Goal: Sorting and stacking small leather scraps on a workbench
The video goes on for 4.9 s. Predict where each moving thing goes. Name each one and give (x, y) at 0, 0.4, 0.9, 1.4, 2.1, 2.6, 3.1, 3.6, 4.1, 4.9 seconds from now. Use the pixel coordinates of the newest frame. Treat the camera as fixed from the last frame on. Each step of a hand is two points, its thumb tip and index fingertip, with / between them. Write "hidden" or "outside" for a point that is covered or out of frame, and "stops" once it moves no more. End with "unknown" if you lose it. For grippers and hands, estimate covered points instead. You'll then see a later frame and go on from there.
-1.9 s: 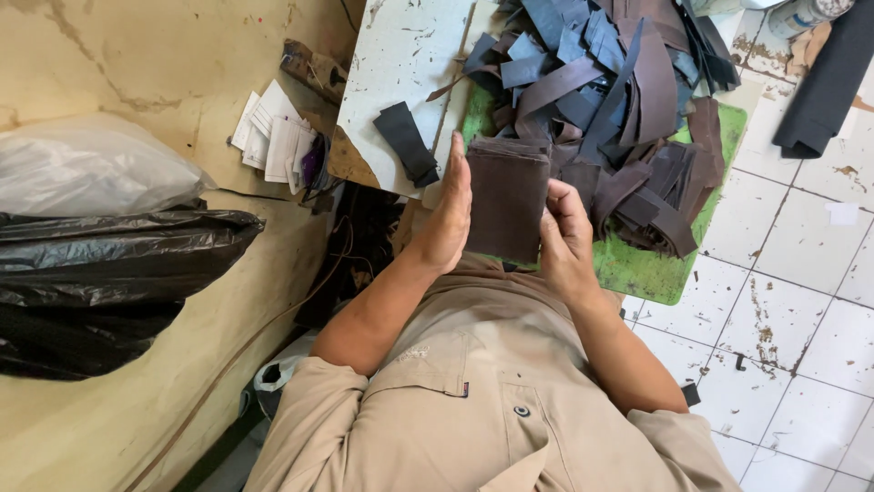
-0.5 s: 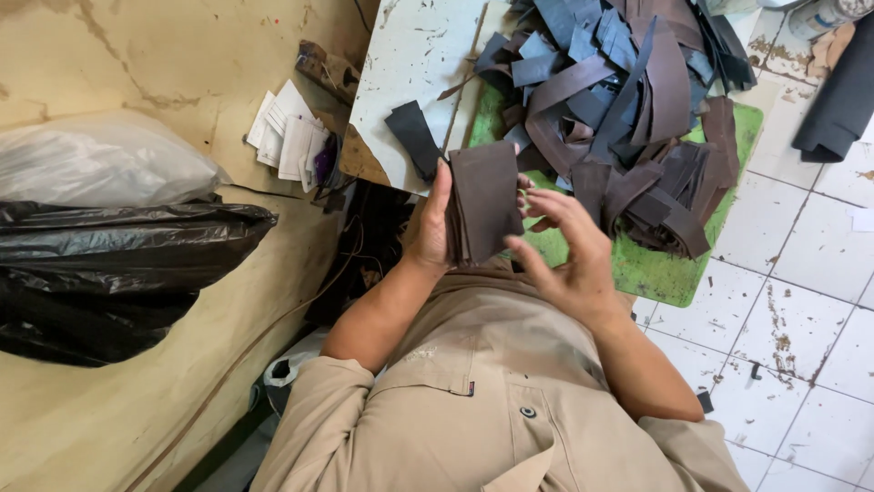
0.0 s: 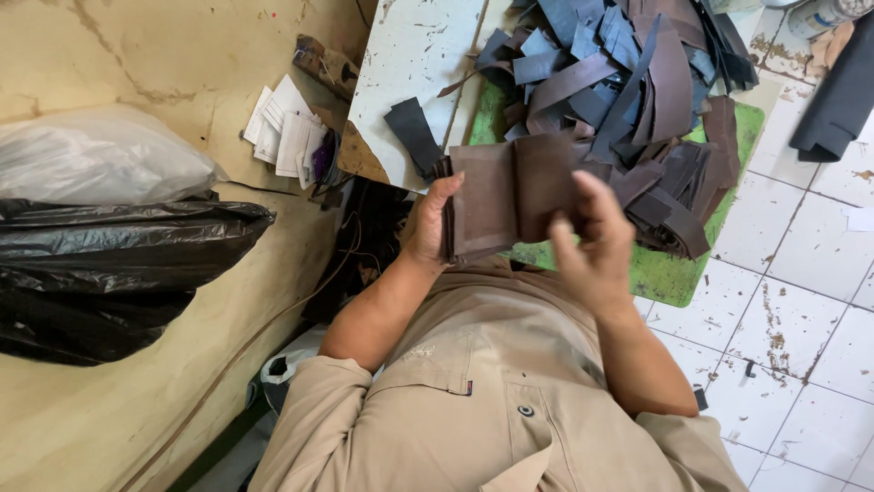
stack of wide brown leather pieces: (482, 200) (486, 197) (518, 200) (669, 288) (791, 381) (694, 403) (613, 386) (610, 359) hidden hidden
left hand: (455, 180)/(485, 169) (465, 159)/(504, 142) (495, 194)/(489, 133) (653, 306)/(680, 238) (635, 280)/(646, 244) (597, 252)/(604, 232) (604, 253)/(609, 235) (604, 247)/(606, 243) (583, 232)/(572, 248) (542, 163)/(539, 175)
right hand: (561, 219)/(573, 176) (577, 221)/(593, 177) (504, 253)/(535, 190) (671, 321)/(700, 292) (785, 399)/(838, 395) (695, 407)/(706, 413) (618, 388)/(620, 391) (604, 383)/(604, 385) (739, 309)/(723, 309) (664, 88)/(671, 42)

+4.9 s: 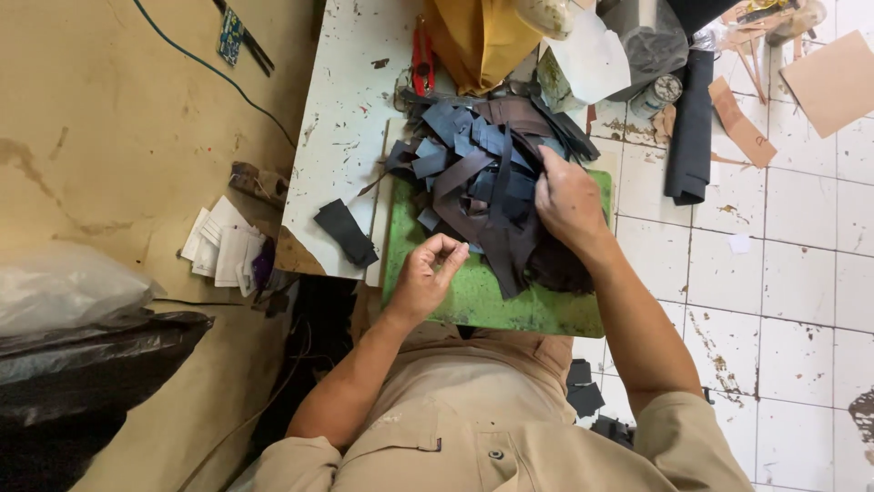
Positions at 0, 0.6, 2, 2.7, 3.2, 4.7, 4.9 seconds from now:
stack of long brown leather pieces: (522, 118) (522, 118) (551, 162) (468, 255) (456, 276) (439, 281) (440, 295)
thin bunch of brown leather pieces: hidden (477, 237) (425, 249) (412, 258) hidden hidden hidden
left hand: (467, 247)/(467, 257) (473, 224)/(476, 202) (432, 240)/(436, 234) (400, 250)/(415, 233) (443, 287)/(439, 251) (430, 300)/(379, 240) (433, 306)/(396, 243)
right hand: (546, 179)/(542, 147) (487, 255)/(491, 217) (555, 160)/(557, 147) (467, 270)/(470, 225) (469, 288)/(438, 256) (467, 301)/(452, 280) (475, 309)/(464, 275)

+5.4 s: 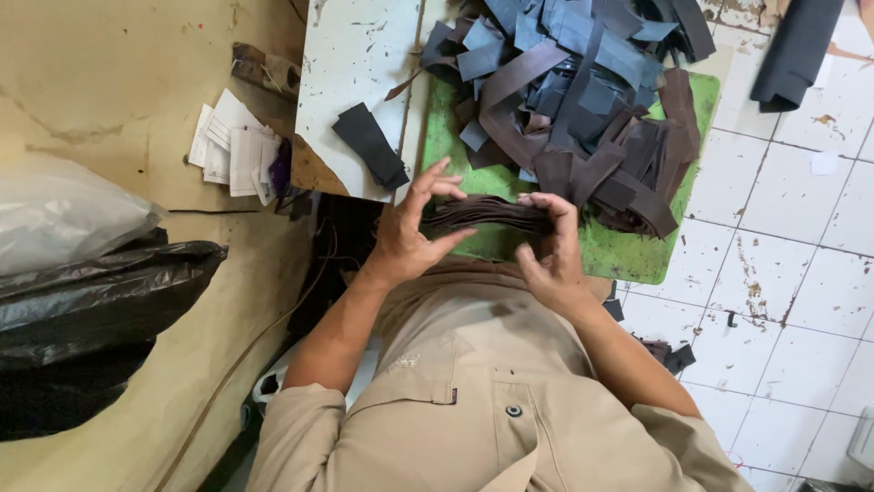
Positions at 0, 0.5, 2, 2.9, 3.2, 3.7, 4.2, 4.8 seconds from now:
stack of long brown leather pieces: (488, 216) (484, 226) (475, 228) (466, 215) (480, 196) (464, 215) (471, 214) (480, 209)
left hand: (476, 231)/(444, 155) (472, 236)/(472, 196) (465, 237)/(459, 193) (468, 228)/(447, 164) (500, 230)/(429, 164) (475, 191)/(481, 181) (469, 186)/(484, 172) (467, 182)/(479, 164)
right hand: (523, 240)/(535, 201) (540, 238)/(548, 206) (509, 252)/(531, 201) (490, 227)/(485, 188) (494, 225)/(501, 196) (482, 246)/(491, 197) (495, 233)/(494, 201) (484, 238)/(490, 214)

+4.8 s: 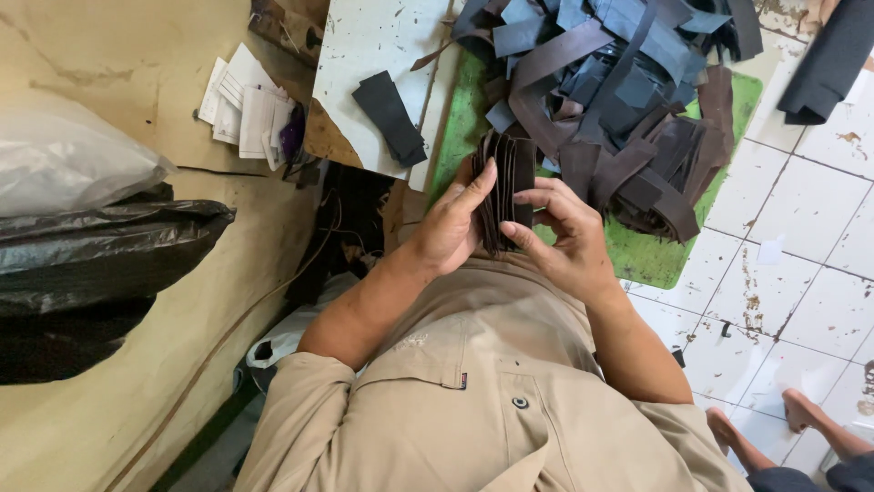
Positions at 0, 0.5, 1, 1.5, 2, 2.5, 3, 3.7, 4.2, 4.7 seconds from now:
stack of long brown leather pieces: (505, 193) (504, 192) (508, 188) (515, 188) (516, 186) (516, 186) (516, 187) (516, 185) (512, 181) (508, 169)
left hand: (496, 163)/(507, 145) (495, 159)/(499, 141) (494, 162)/(506, 142) (505, 162)/(505, 137) (497, 167)/(507, 152) (503, 166)/(513, 147) (496, 167)/(507, 152) (496, 161)/(510, 151) (475, 151)/(488, 125) (514, 196)/(497, 150)
right hand: (507, 223)/(515, 199) (527, 216)/(526, 194) (539, 208)/(533, 188) (530, 209)/(531, 189) (520, 220)/(522, 204) (527, 217)/(532, 188) (506, 222)/(510, 206) (501, 225)/(507, 205) (520, 212)/(521, 190) (513, 215)/(538, 160)

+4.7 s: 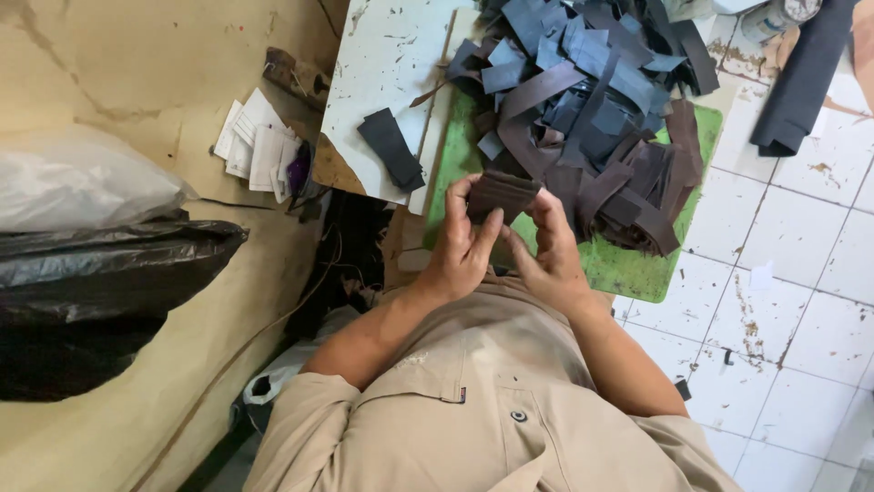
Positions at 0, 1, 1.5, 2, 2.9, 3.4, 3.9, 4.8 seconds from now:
stack of long brown leather pieces: (501, 198) (638, 341) (603, 295) (603, 295) (603, 295) (603, 295) (603, 295) hidden
left hand: (504, 214)/(487, 174) (624, 352)/(641, 325) (596, 349)/(610, 320) (593, 319)/(579, 331) (515, 239)/(517, 248) (549, 229)/(553, 218) (558, 210)/(553, 206) (573, 213)/(563, 223)
right hand: (504, 232)/(524, 181) (695, 373)/(706, 372) (632, 361)/(635, 368) (606, 360)/(603, 358) (588, 268)/(593, 254) (576, 263)/(573, 249) (625, 270)/(622, 257) (629, 235)/(671, 205)

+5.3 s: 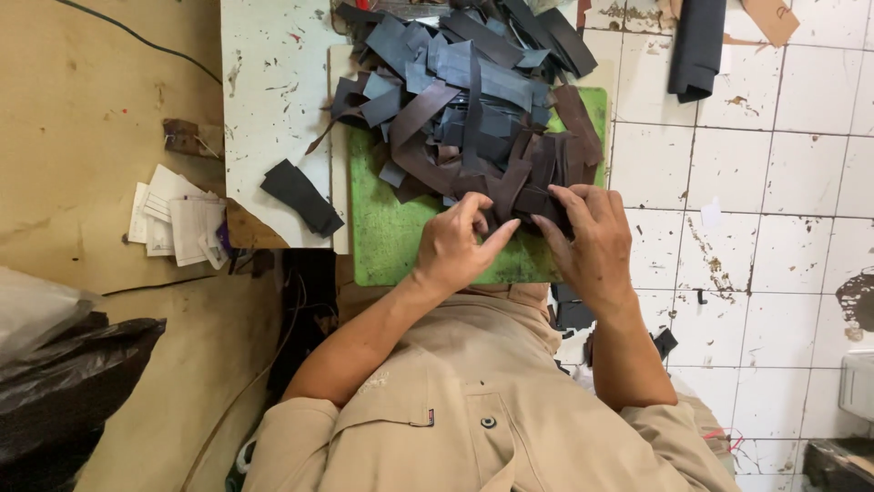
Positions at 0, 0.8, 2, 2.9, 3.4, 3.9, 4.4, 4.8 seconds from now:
narrow brown leather strips: (509, 187) (485, 198) (477, 229) (477, 229) (477, 229) (477, 229) hidden hidden
stack of blue-gray leather strips: (489, 78) (489, 78) (489, 78) (494, 63) (543, 63) (483, 157) (443, 183) (428, 211)
left hand: (511, 224)/(490, 208) (480, 204)/(481, 207) (416, 145)/(385, 110) (420, 168)/(392, 133) (412, 166)/(386, 131) (462, 179)/(465, 173) (434, 188)/(441, 164) (412, 188)/(446, 173)
right hand: (537, 214)/(552, 187) (571, 191)/(595, 154) (518, 131)/(523, 95) (495, 99)/(498, 51) (536, 74)/(540, 58) (500, 169)/(481, 161) (450, 213)/(443, 182) (460, 220)/(451, 191)

